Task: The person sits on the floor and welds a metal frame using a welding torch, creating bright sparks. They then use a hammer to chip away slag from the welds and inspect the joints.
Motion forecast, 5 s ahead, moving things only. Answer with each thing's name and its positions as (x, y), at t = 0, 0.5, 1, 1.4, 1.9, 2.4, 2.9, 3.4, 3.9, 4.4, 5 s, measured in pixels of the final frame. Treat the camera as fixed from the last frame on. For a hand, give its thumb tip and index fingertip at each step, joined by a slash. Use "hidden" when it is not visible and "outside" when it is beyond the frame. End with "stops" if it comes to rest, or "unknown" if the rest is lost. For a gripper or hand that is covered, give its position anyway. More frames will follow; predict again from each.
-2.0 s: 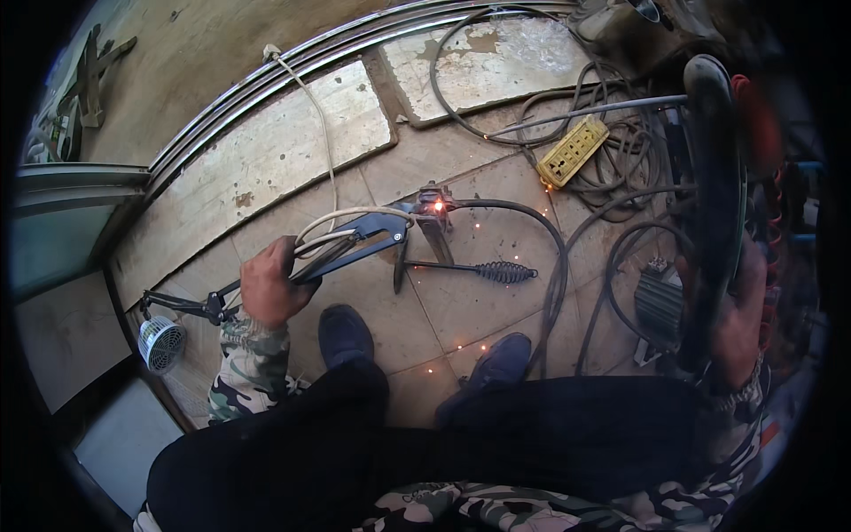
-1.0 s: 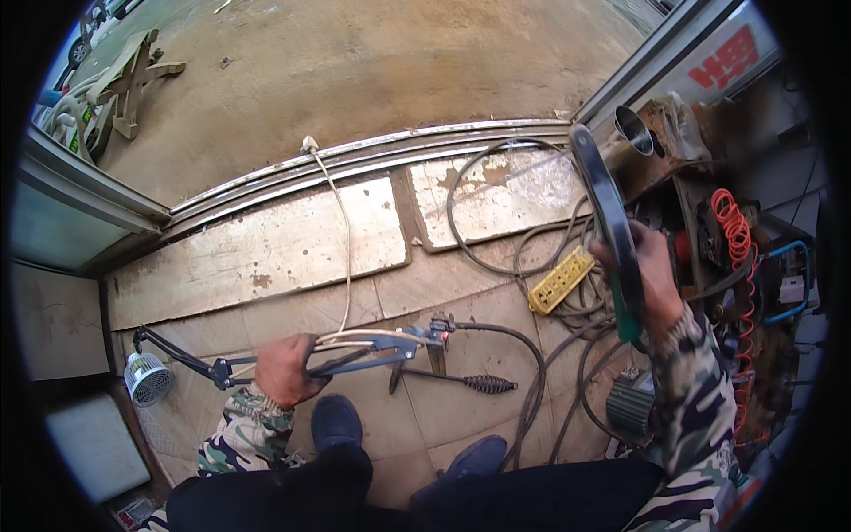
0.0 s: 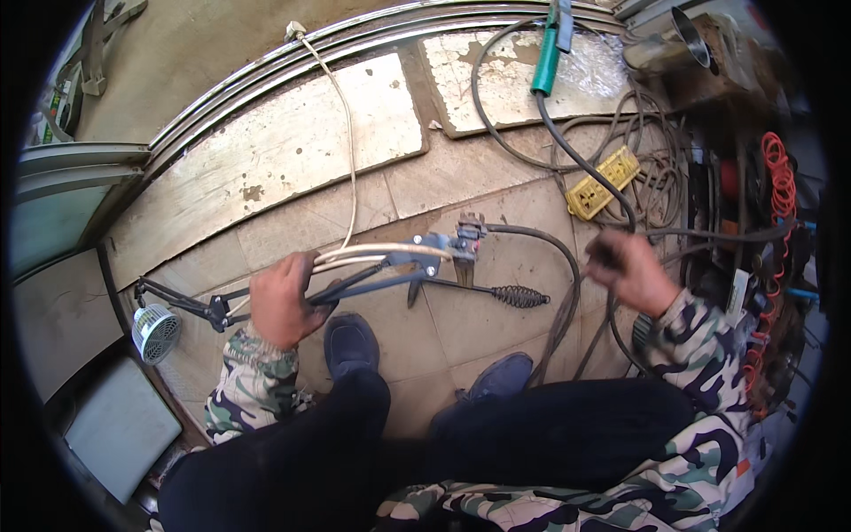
chipping hammer with spring handle: (479, 290) (475, 291) (494, 352) (552, 343) (522, 329) (528, 318) (533, 324) (527, 306) (534, 301) (517, 302) (521, 298)
right hand: (588, 263)/(594, 249) (508, 305)/(518, 280) (515, 375)/(524, 360) (542, 339)/(555, 341) (524, 338)/(538, 343) (520, 333)/(535, 340) (521, 337)/(535, 343) (516, 340)/(529, 351) (513, 339)/(524, 351) (512, 338)/(525, 351) (512, 338)/(519, 347)

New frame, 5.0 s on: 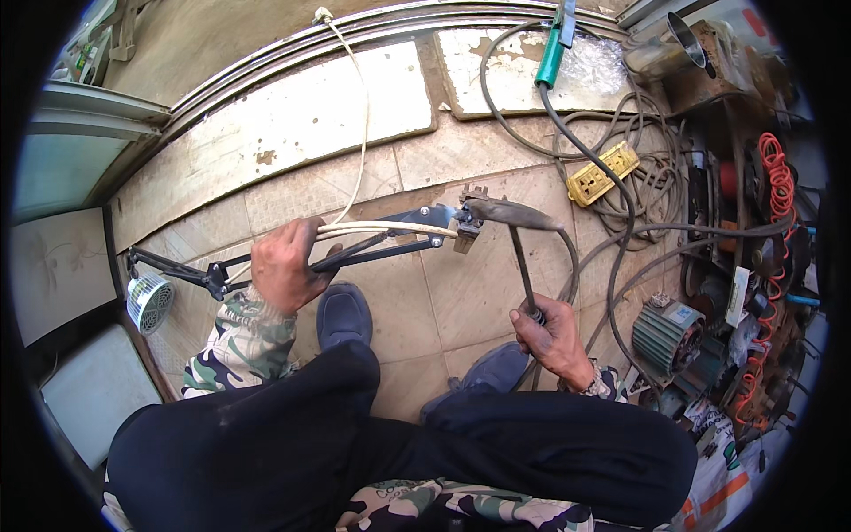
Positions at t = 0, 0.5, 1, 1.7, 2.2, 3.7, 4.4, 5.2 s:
black swing-arm desk lamp with white cord: (334, 253) (333, 256) (337, 254) (334, 252) (333, 251) (337, 259) (341, 251) (342, 235)
green-handled welding electrode holder: (555, 45) (555, 45) (555, 45) (555, 45) (555, 45) (555, 45) (699, 33) (761, 272)
chipping hammer with spring handle: (523, 266) (524, 268) (540, 268) (528, 266) (527, 264) (506, 299) stops
right hand: (511, 315)/(518, 327) (513, 314)/(520, 329) (513, 315)/(519, 329) (512, 314)/(519, 328) (513, 313)/(520, 329) (575, 96)/(592, 103) (675, 54)/(677, 51) (705, 321)/(720, 273)

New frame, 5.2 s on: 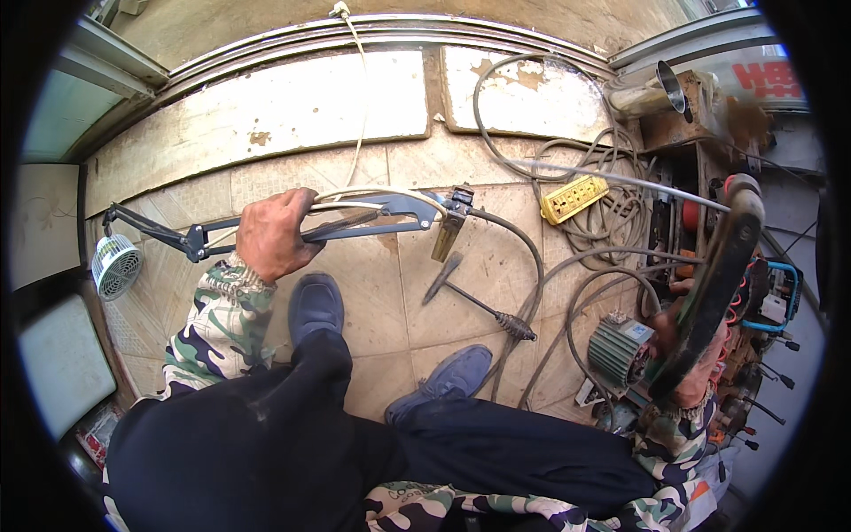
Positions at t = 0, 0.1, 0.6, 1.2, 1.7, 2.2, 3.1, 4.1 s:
green-handled welding electrode holder: (715, 283) (727, 288) (686, 308) (679, 309) (662, 306) (660, 305) (660, 305) (672, 300)
right hand: (664, 324)/(678, 286) (669, 321)/(682, 289) (639, 336)/(652, 329) (631, 331)/(648, 316) (626, 335)/(637, 302) (627, 336)/(636, 303) (628, 336)/(637, 306) (630, 329)/(645, 314)

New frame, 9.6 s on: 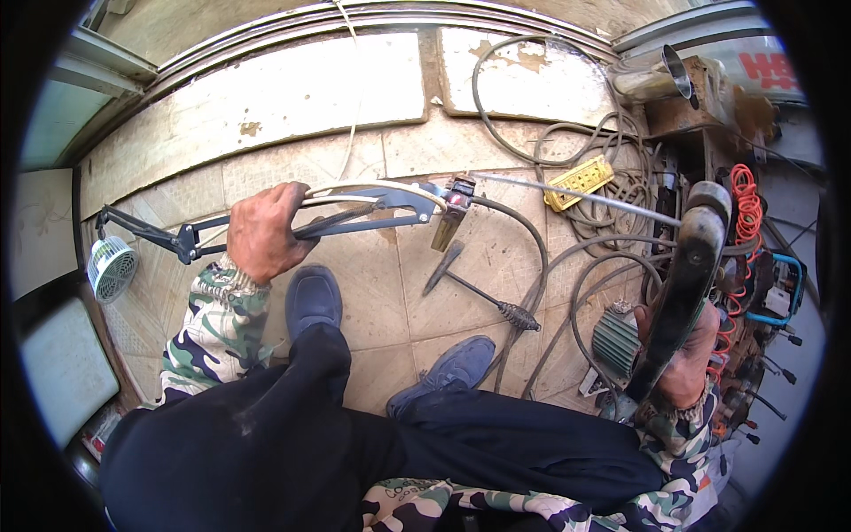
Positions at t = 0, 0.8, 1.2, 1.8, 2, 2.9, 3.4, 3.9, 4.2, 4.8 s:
black swing-arm desk lamp with white cord: (323, 218) (317, 209) (299, 190) (257, 195) (263, 199) (307, 257) (304, 247) (294, 212) (298, 212) (300, 218)
green-handled welding electrode holder: (687, 285) (693, 265) (697, 265) (667, 243) (669, 239) (576, 80) (563, 77) stops
metal welding ground clamp: (452, 213) (439, 206) (420, 201) (390, 207) (397, 207) (448, 257) (442, 248) (431, 221) (437, 229) (436, 230)
left hand: (308, 229)/(303, 195) (299, 225)/(294, 198) (289, 212)/(288, 188) (251, 220)/(258, 199) (261, 224)/(267, 195) (295, 265)/(292, 230) (293, 261)/(288, 228) (278, 236)/(286, 208) (282, 236)/(290, 209) (283, 243)/(291, 216)
right hand: (639, 318)/(653, 298) (653, 298)/(657, 278) (652, 291)/(661, 275) (629, 262)/(641, 254) (634, 250)/(642, 253) (574, 63)/(566, 72) (577, 138)/(575, 137) (453, 312)/(485, 259) (420, 303)/(471, 243) (415, 281)/(462, 234)

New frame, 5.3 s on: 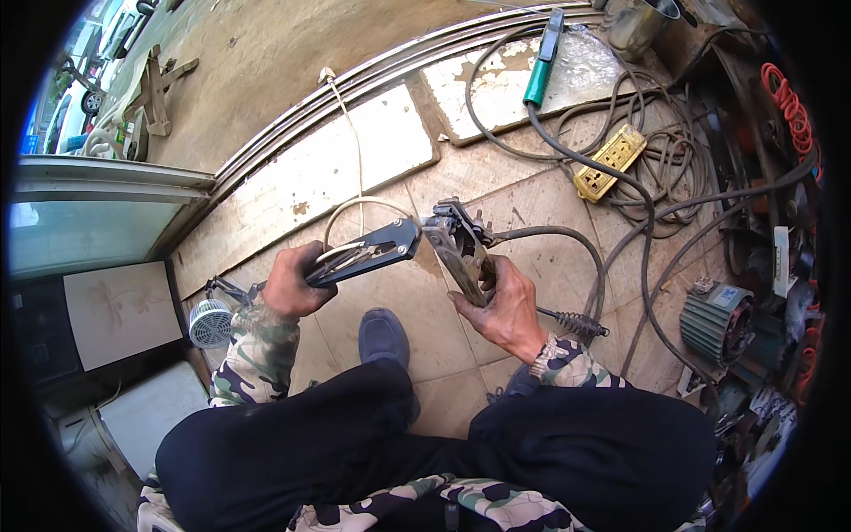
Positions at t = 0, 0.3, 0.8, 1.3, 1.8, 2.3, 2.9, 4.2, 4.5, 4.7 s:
black swing-arm desk lamp with white cord: (339, 263) (339, 266) (335, 272) (327, 262) (338, 288) (341, 297) (363, 317) (367, 300) (338, 298) (310, 299)
metal welding ground clamp: (461, 250) (463, 253) (467, 258) (469, 259) (482, 257) (484, 265) (494, 268) (484, 261) (465, 261) (436, 269)
left hand: (328, 282)/(330, 263) (327, 282)/(330, 262) (325, 291)/(321, 277) (329, 272)/(309, 255) (343, 291)/(318, 272) (358, 302)/(316, 292) (360, 336)/(342, 330) (374, 317)/(353, 294) (344, 320)/(320, 308) (316, 320)/(284, 310)
right hand: (454, 295)/(485, 270) (456, 296)/(485, 277) (462, 295)/(487, 273) (460, 306)/(487, 291) (464, 307)/(486, 293) (460, 314)/(482, 296) (460, 308)/(473, 279) (474, 294)/(486, 253) (466, 308)/(486, 260) (446, 328)/(470, 272)

